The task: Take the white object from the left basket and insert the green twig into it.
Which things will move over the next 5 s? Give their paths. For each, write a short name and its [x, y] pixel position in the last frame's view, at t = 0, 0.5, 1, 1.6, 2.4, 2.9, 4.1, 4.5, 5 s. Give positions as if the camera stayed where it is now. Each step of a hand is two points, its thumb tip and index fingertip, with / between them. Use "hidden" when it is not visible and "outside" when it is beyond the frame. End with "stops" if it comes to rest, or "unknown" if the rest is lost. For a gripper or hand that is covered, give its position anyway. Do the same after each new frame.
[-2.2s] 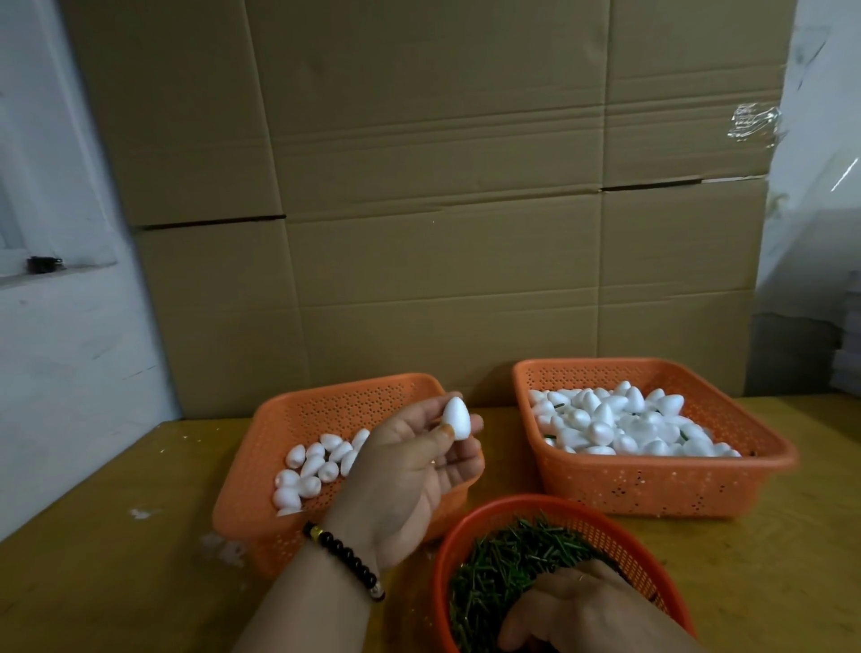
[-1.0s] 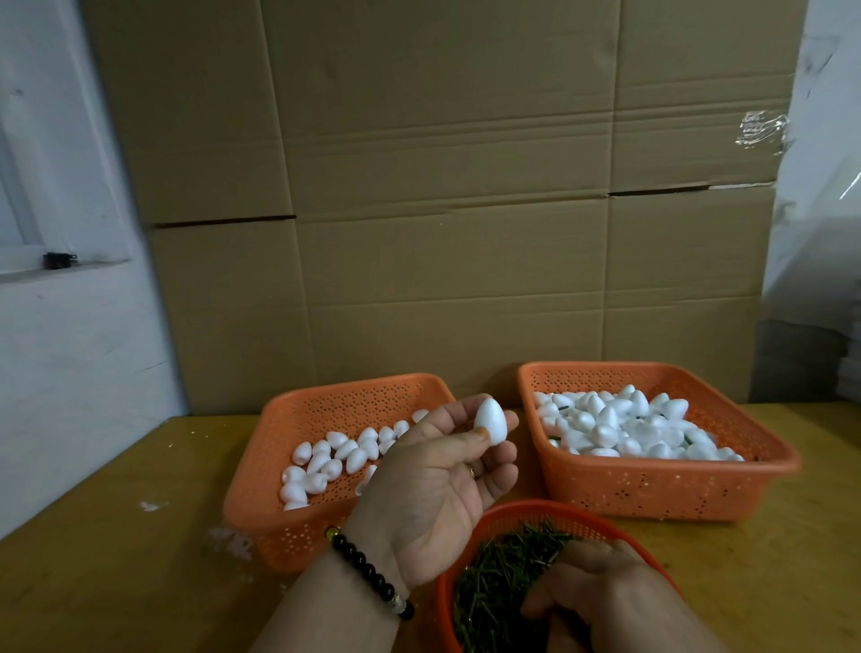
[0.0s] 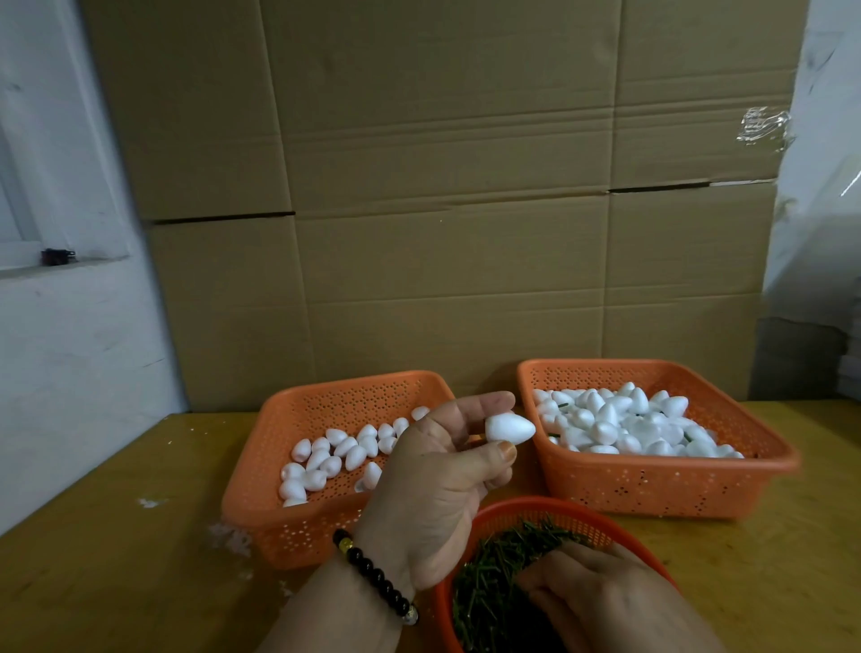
white foam bud: [510, 428] [505, 417] [490, 411] [488, 428] [488, 420] [502, 441] [542, 477] [554, 486] [555, 487]
left hand: [516, 454]/[524, 401] [506, 424]/[517, 400] [487, 407]/[512, 395] [490, 426]/[509, 410] [485, 404]/[517, 426] [506, 449]/[514, 420] [549, 481]/[566, 480] [556, 489]/[570, 484] [559, 490]/[564, 479]
right hand: outside/[520, 629] outside/[516, 608] outside/[513, 601] outside/[536, 575] [535, 624]/[515, 581] [580, 557]/[545, 560] [579, 513]/[586, 496] [577, 516]/[573, 498] [571, 510]/[578, 503]

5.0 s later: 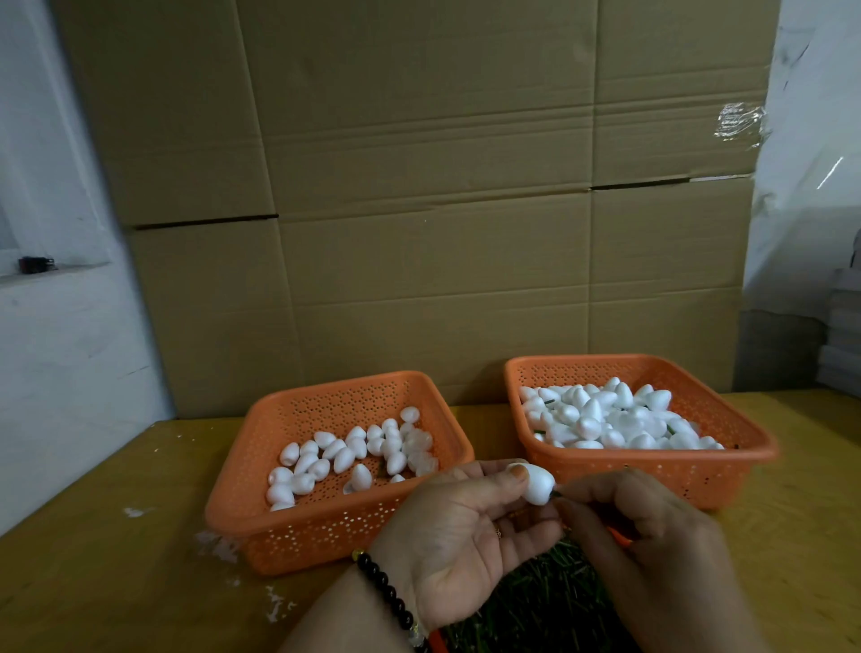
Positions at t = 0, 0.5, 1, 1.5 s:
white foam bud: [535, 483] [539, 485] [540, 487] [519, 470]
left hand: [539, 486]/[545, 475] [544, 490]/[547, 472] [546, 494]/[548, 474] [522, 476]/[536, 456]
right hand: [552, 505]/[559, 498] [563, 511]/[562, 505] [562, 510]/[564, 503] [545, 541]/[565, 498]

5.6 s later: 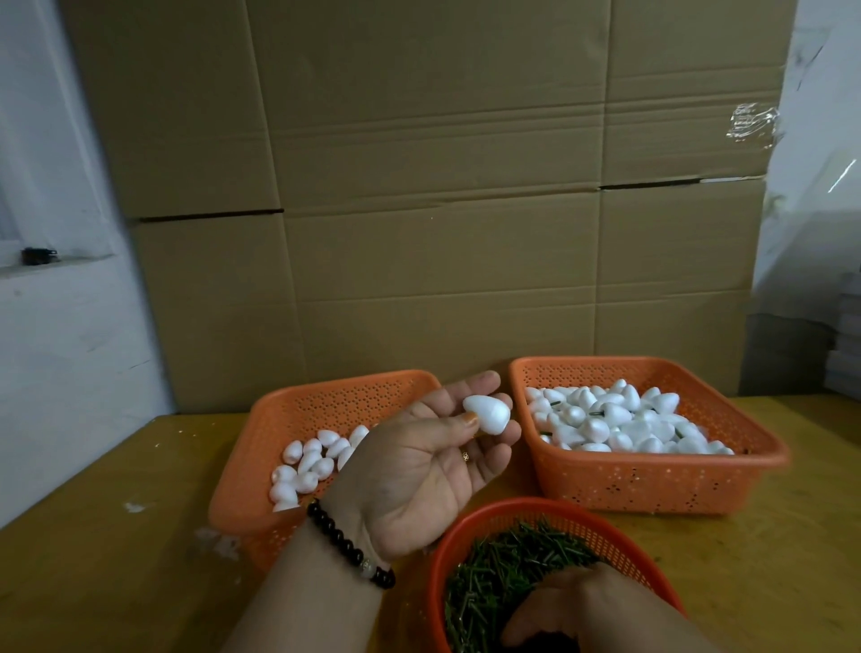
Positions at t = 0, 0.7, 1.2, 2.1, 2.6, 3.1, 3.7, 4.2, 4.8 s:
white foam bud: [487, 413] [485, 402] [476, 415] [488, 425] [495, 440] [480, 458] [476, 454] [485, 454] [498, 464]
green twig: hidden hidden hidden hidden [535, 539] [519, 500] [525, 471] [523, 463] [528, 473]
left hand: [487, 421]/[510, 382] [483, 391]/[503, 400] [491, 435]/[489, 397] [505, 444]/[505, 408] [508, 458]/[506, 425] [491, 472]/[490, 441] [490, 472]/[490, 431] [496, 469]/[501, 431] [508, 480]/[515, 439]

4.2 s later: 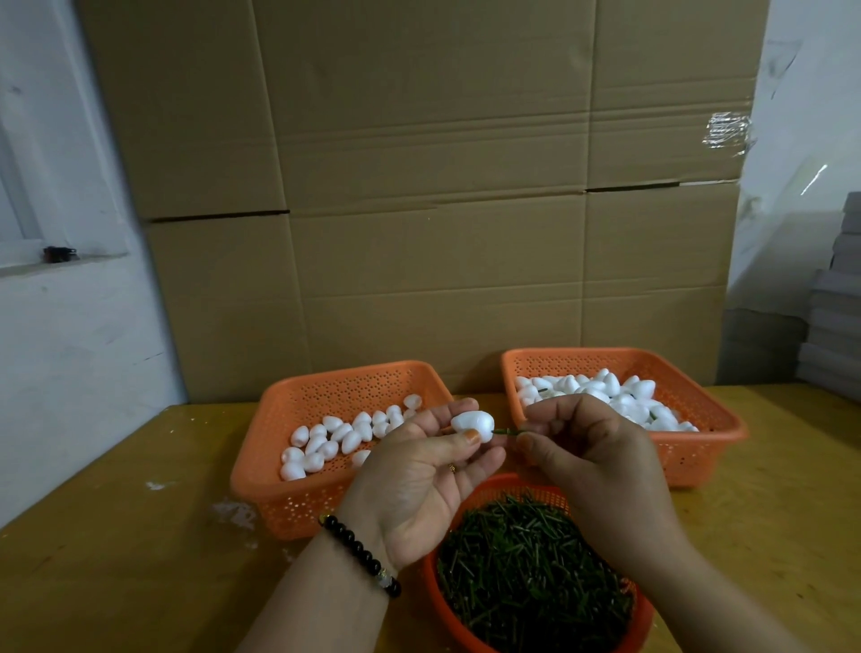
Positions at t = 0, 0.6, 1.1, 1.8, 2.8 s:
white foam bud: [474, 425] [485, 434] [487, 438] [474, 429] [498, 437]
green twig: [506, 432] [510, 441] [512, 442] [501, 447] [486, 462]
left hand: [483, 437]/[488, 406] [493, 447]/[500, 413] [498, 451]/[503, 419] [487, 448]/[486, 410] [490, 436]/[504, 425]
right hand: [520, 440]/[524, 422] [514, 448]/[523, 429] [516, 448]/[523, 449] [513, 462]/[516, 417] [524, 429]/[506, 403]

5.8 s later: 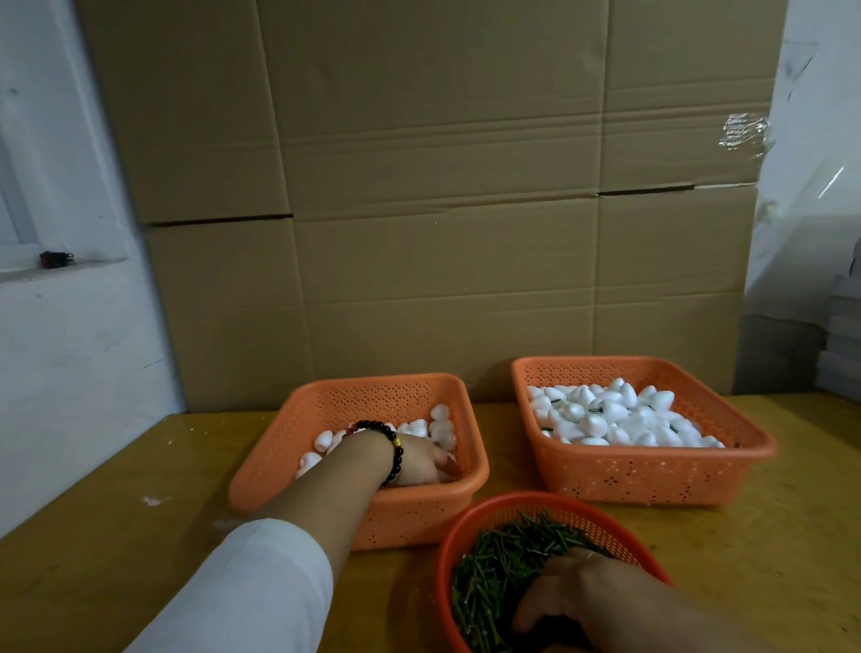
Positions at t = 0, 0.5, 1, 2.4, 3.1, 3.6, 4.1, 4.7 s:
white foam bud: hidden hidden hidden [500, 432] [504, 450] [511, 434] [520, 447] [525, 455]
green twig: hidden hidden hidden [544, 427] [548, 438] [567, 430] [552, 441] [551, 457]

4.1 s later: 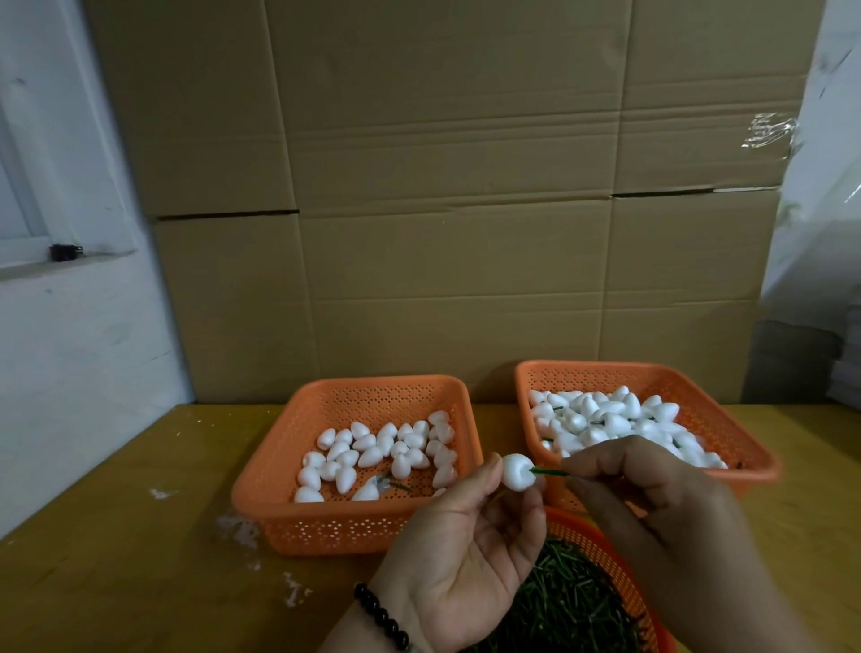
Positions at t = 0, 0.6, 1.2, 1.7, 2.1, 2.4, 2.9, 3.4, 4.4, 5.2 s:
white foam bud: [517, 471] [522, 480] [522, 480] [527, 480] [525, 480] [526, 479] [523, 480] [535, 490] [540, 492] [565, 489]
left hand: [519, 466]/[545, 472] [530, 483]/[538, 475] [532, 484]/[535, 470] [533, 485]/[537, 468] [535, 486]/[537, 468] [534, 485]/[535, 466] [532, 493]/[527, 452] [560, 509]/[537, 464] [570, 495]/[550, 483] [537, 496]/[527, 473]
right hand: [558, 486]/[563, 473] [560, 495]/[552, 485] [549, 487]/[553, 484] [554, 488]/[552, 488] [558, 494]/[550, 488] [558, 492]/[550, 488] [534, 513]/[543, 466] [529, 522]/[539, 477] [530, 524]/[517, 446] [557, 506]/[565, 487]

